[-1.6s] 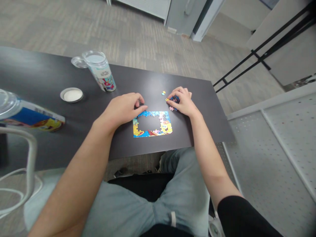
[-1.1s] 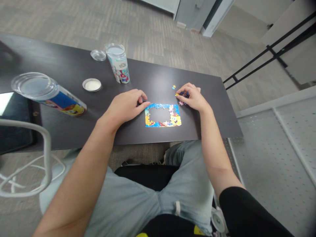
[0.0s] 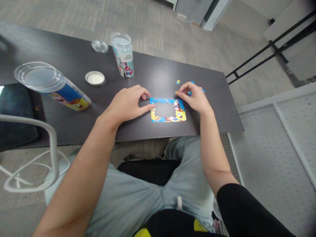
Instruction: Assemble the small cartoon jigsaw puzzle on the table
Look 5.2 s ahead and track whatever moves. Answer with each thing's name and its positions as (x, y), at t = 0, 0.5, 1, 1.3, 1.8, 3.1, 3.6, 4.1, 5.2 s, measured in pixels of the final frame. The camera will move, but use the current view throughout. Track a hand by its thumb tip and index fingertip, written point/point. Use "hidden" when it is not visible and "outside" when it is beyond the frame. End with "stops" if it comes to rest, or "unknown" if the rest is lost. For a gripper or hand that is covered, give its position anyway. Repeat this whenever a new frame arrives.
yellow jigsaw piece: (176, 93) (156, 113) stops
yellow and teal jigsaw piece: (178, 82) (178, 82) (178, 82) (178, 82) (178, 82) (159, 113) (160, 114) (161, 111) (155, 109)
left hand: (152, 106)/(149, 99) (152, 109)/(150, 100) (153, 111)/(151, 100) (157, 115)/(154, 101) (156, 111)/(153, 100) (155, 114)/(154, 101) stops
right hand: (176, 95)/(179, 94) (157, 115)/(157, 113) (164, 100)/(167, 97) (178, 82)/(180, 77) (179, 85)/(178, 83) (160, 117)/(160, 115) (159, 115)/(159, 113) (159, 116)/(160, 111) (154, 112)/(156, 109)

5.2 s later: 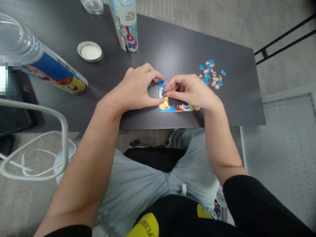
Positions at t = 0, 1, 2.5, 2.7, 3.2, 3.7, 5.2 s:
pink multicolored jigsaw piece: hidden hidden (209, 70) (209, 70) (206, 73) (209, 64) (190, 92)
left hand: (162, 102)/(163, 86) (162, 99)/(163, 85) (162, 69)/(152, 66) (163, 69)/(152, 65) (166, 69)/(155, 67) (167, 74)/(158, 69) (166, 91)/(162, 73)
right hand: (162, 98)/(165, 94) (172, 82)/(176, 84) (209, 71)/(205, 65) (210, 72)/(209, 70) (208, 74)/(211, 73) (206, 68)/(209, 67) (194, 70)/(201, 70)

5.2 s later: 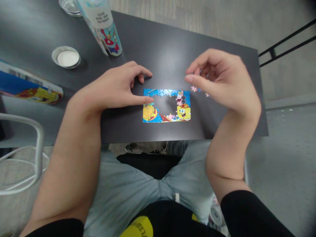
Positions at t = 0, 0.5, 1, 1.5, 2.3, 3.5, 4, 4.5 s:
orange and blue jigsaw piece: hidden hidden (216, 82) (187, 91) (162, 108) (168, 111) (182, 94) (162, 104)
left hand: (153, 100)/(151, 79) (144, 92)/(142, 74) (147, 92)/(140, 74) (154, 99)/(148, 77) (154, 100)/(153, 78) (155, 100)/(153, 77) (153, 98)/(152, 78) (153, 99)/(152, 77)
right hand: (180, 80)/(189, 79) (219, 82)/(220, 78) (211, 88)/(215, 81) (184, 91)/(187, 90) (162, 106)/(160, 106) (167, 109)/(166, 106) (181, 94)/(183, 88) (170, 93)/(167, 90)

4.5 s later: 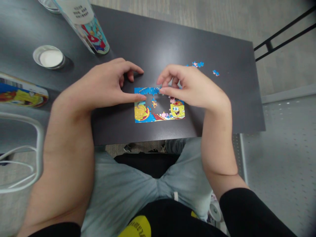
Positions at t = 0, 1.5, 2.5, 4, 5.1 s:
left hand: (144, 98)/(144, 76) (151, 93)/(147, 76) (149, 96)/(150, 78) (150, 94)/(152, 77) (151, 110)/(159, 74)
right hand: (161, 91)/(159, 88) (185, 82)/(185, 79) (151, 112)/(155, 107) (156, 109)/(158, 105) (150, 110)/(154, 105)

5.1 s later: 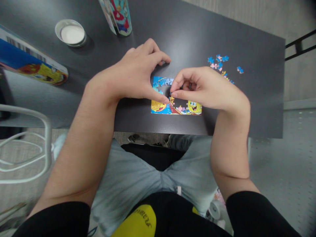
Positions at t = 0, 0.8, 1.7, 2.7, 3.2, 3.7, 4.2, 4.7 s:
left hand: (169, 101)/(179, 63) (169, 101)/(181, 66) (169, 85)/(167, 64) (168, 84)/(161, 63) stops
right hand: (167, 101)/(172, 95) (169, 100)/(170, 94) (222, 73)/(225, 70) (217, 77)/(218, 73) (218, 78)/(218, 73) (224, 74)/(224, 71) (225, 73)/(224, 72) (228, 86)/(233, 83)

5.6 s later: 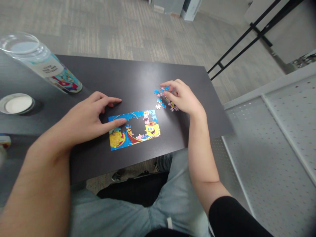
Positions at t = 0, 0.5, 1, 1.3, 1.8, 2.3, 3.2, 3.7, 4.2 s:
right hand: (165, 94)/(159, 88) (178, 86)/(176, 83) (184, 87)/(183, 87) (162, 93)/(161, 91) (162, 96)/(162, 94) (177, 77)/(175, 79) (180, 95)/(181, 95) (176, 96)/(178, 93) (125, 119)/(136, 110)

